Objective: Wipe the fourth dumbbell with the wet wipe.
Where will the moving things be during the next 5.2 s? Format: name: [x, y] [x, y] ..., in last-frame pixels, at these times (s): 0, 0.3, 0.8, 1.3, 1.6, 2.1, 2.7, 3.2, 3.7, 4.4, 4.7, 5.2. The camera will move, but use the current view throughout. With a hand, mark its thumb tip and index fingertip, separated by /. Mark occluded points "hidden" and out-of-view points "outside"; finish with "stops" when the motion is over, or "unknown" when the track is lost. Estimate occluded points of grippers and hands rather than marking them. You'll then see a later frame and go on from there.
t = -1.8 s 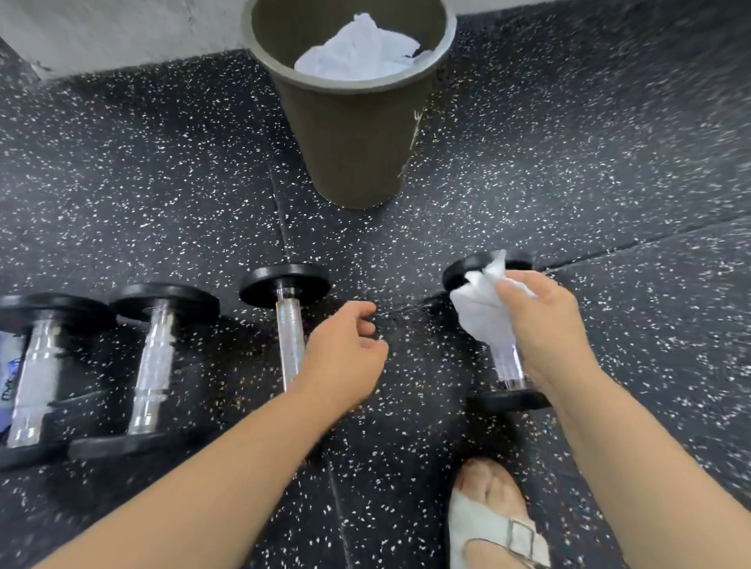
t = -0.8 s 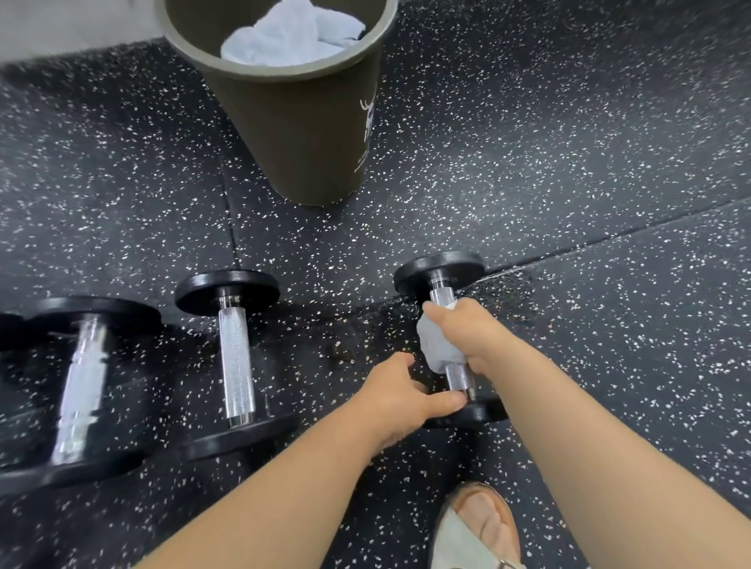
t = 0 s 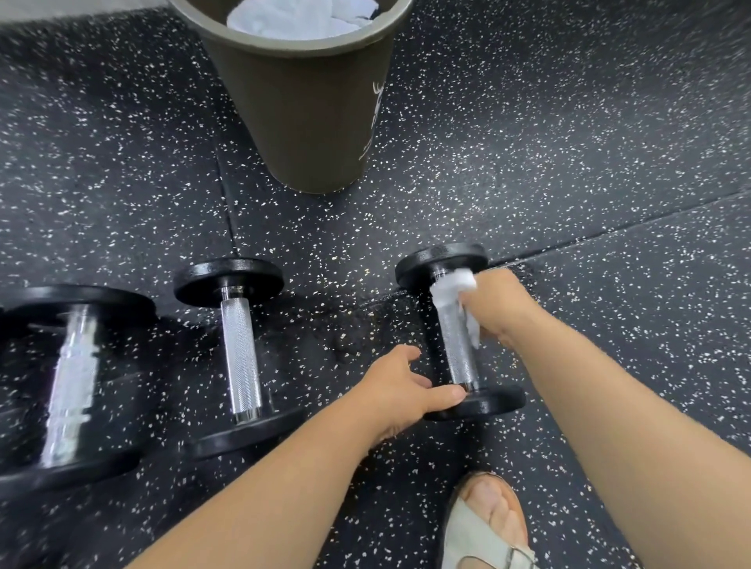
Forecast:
black dumbbell with chrome handle: [456, 332] [455, 332] [457, 333] [446, 333] [442, 335] [417, 336] [401, 340] [370, 345] [348, 347] [408, 321] [436, 329] [392, 335]
white wet wipe: [458, 293] [458, 314] [448, 298] [467, 363] [437, 301] [435, 361] [423, 369] [375, 313] [360, 334] [409, 311] [436, 319] [394, 306]
left hand: [465, 393]/[420, 348] [465, 394]/[420, 348] [463, 392]/[421, 345] [456, 400]/[413, 350] [439, 402]/[410, 360] [384, 404]/[388, 379] [369, 397]/[368, 385] [336, 402]/[345, 400] [319, 410]/[319, 406] [399, 385]/[390, 387] [408, 377]/[403, 363] [362, 374]/[382, 359]
right hand: [475, 296]/[467, 315] [486, 333]/[473, 342] [450, 282]/[450, 294] [486, 359]/[478, 371] [446, 283]/[445, 285] [441, 350]/[432, 350] [426, 367]/[420, 369] [379, 309]/[371, 309] [361, 329]/[350, 327] [416, 311]/[406, 313] [443, 323]/[436, 325] [400, 298]/[392, 297]

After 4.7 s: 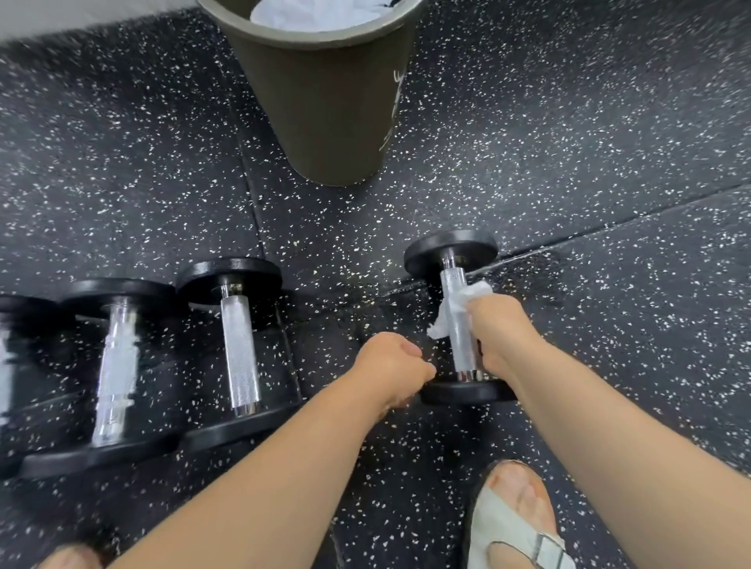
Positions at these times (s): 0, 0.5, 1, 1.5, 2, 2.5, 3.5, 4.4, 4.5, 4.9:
black dumbbell with chrome handle: [460, 319] [416, 325] [401, 327] [375, 328] [360, 330] [349, 330] [373, 306] [381, 313] [384, 313] [373, 310]
white wet wipe: [460, 309] [417, 296] [423, 349] [400, 360] [362, 298] [369, 359] [442, 317] [415, 270] [420, 271] [385, 267]
left hand: [432, 366]/[427, 352] [387, 363]/[407, 348] [371, 375]/[391, 351] [333, 355]/[357, 347] [319, 362]/[341, 351] [315, 353]/[333, 346] [392, 270]/[381, 269] [387, 291]/[376, 276] [391, 294]/[380, 278] [386, 284]/[369, 269]
right hand: [467, 313]/[460, 315] [423, 288]/[415, 287] [423, 342]/[407, 339] [393, 354]/[389, 350] [376, 290]/[366, 277] [373, 353]/[372, 361] [452, 303]/[436, 303] [428, 227]/[388, 228] [438, 231]/[390, 228] [415, 215]/[376, 219]

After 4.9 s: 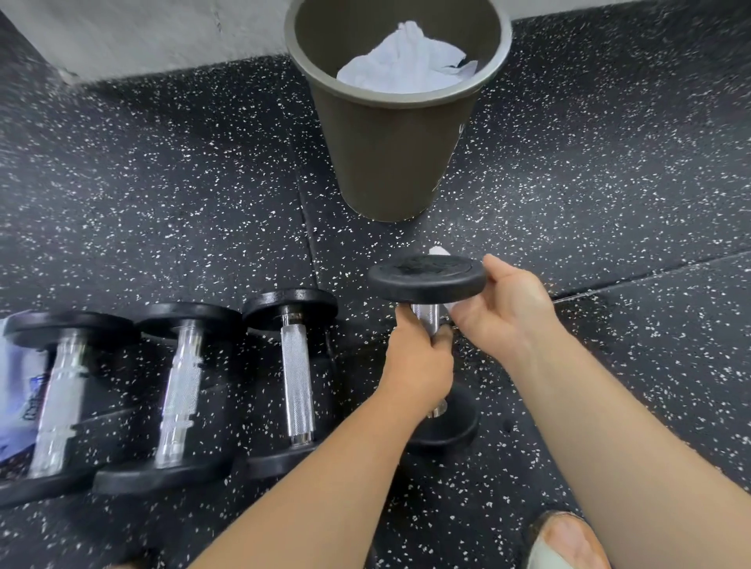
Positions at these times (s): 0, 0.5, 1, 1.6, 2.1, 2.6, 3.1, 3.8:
black dumbbell with chrome handle: [431, 346] [436, 348] [432, 349] [438, 350] [439, 378] [432, 378] [441, 377] [422, 372]
white wet wipe: [446, 305] [484, 306] [448, 258] [498, 317] [467, 335] [483, 332] [498, 349] [483, 346]
left hand: [445, 322]/[427, 305] [447, 325]/[431, 305] [451, 332]/[441, 322] [464, 334]/[450, 305] [482, 357]/[463, 361] [458, 374]/[456, 366] [484, 353]/[470, 347] [453, 364]/[453, 367]
right hand: [479, 258]/[438, 259] [494, 262]/[467, 264] [455, 280]/[434, 277] [491, 290]/[473, 278] [467, 313]/[440, 298] [489, 318]/[468, 302] [496, 320]/[474, 303] [492, 328]/[461, 319]

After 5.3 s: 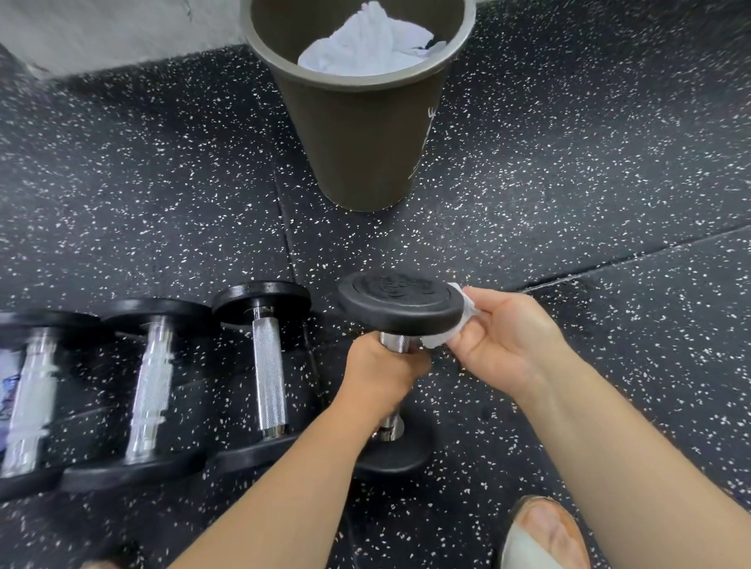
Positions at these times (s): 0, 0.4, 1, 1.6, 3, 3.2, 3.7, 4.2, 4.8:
black dumbbell with chrome handle: [394, 367] [398, 363] [386, 361] [385, 364] [403, 368] [412, 375] [404, 364] [421, 379] [426, 379]
white wet wipe: [453, 323] [457, 328] [459, 341] [453, 307] [465, 322] [444, 271] [471, 326] [418, 269] [414, 272]
left hand: [422, 360]/[411, 363] [442, 338]/[424, 325] [408, 347]/[408, 351] [414, 344]/[405, 349] [424, 353]/[413, 366] [425, 363]/[418, 375] [425, 356]/[414, 360] [438, 376]/[415, 381] [442, 376]/[423, 377]
right hand: [447, 295]/[418, 292] [459, 297]/[426, 287] [478, 337]/[445, 314] [450, 319]/[436, 288] [478, 302]/[469, 300] [466, 293]/[455, 287] [483, 309]/[475, 305] [435, 269]/[419, 272] [444, 280]/[434, 281]

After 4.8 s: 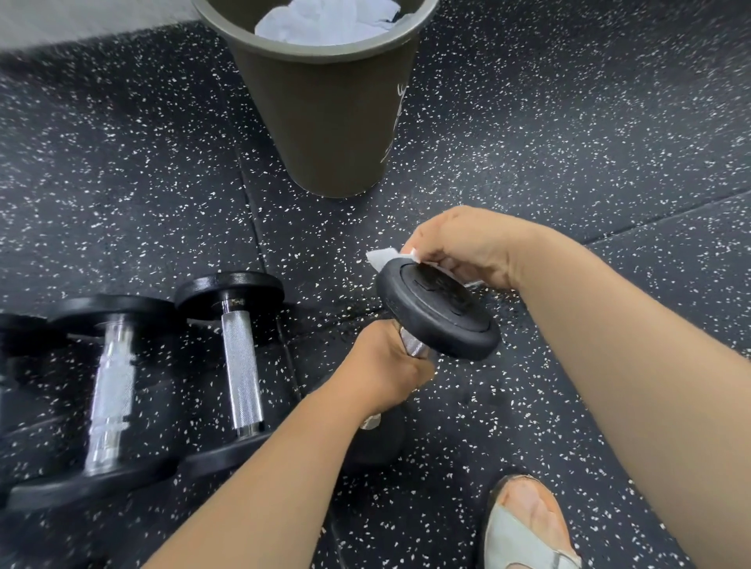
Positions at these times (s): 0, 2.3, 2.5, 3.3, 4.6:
black dumbbell with chrome handle: [404, 366] hidden [397, 355] [378, 345] [381, 365]
white wet wipe: [388, 257] [385, 270] [408, 281] [416, 257] [416, 267]
right hand: [419, 264]/[409, 265] [415, 298]/[384, 295] [422, 309]/[404, 299] [415, 294]/[403, 265] [419, 289]/[392, 270]

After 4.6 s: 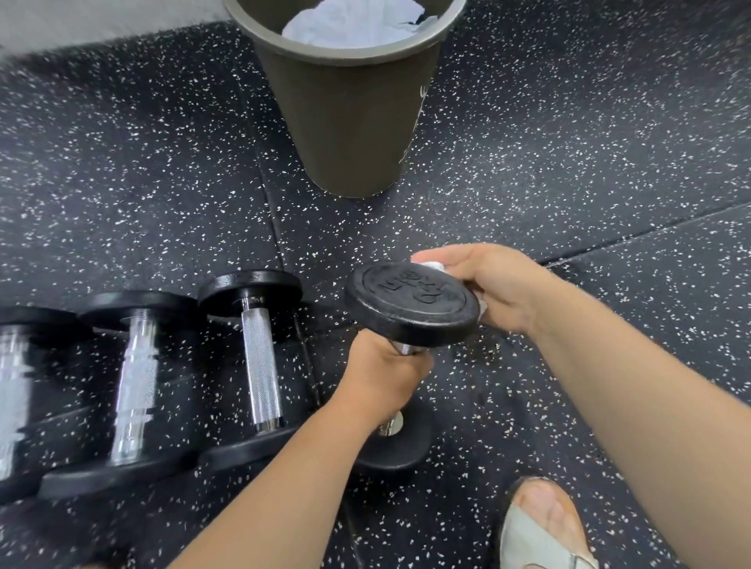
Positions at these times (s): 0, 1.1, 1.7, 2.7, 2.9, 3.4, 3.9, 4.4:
black dumbbell with chrome handle: [401, 364] [418, 369] [402, 351] [409, 361] [408, 361] [389, 349] stops
white wet wipe: [437, 267] [442, 261] [490, 306] [457, 285] [451, 293] [390, 255] [391, 284] [447, 270]
left hand: [418, 357]/[409, 374] [448, 357]/[414, 377] [423, 341]/[406, 349] [426, 353]/[407, 372] [425, 354]/[407, 373] [414, 336]/[399, 336] [413, 340]/[395, 345] [415, 342]/[399, 347]
right hand: [439, 290]/[412, 270] [465, 307]/[438, 280] [509, 331]/[489, 294] [457, 284]/[452, 293] [453, 288]/[448, 294] [416, 252]/[372, 258] [407, 276]/[374, 283] [460, 263]/[428, 261]

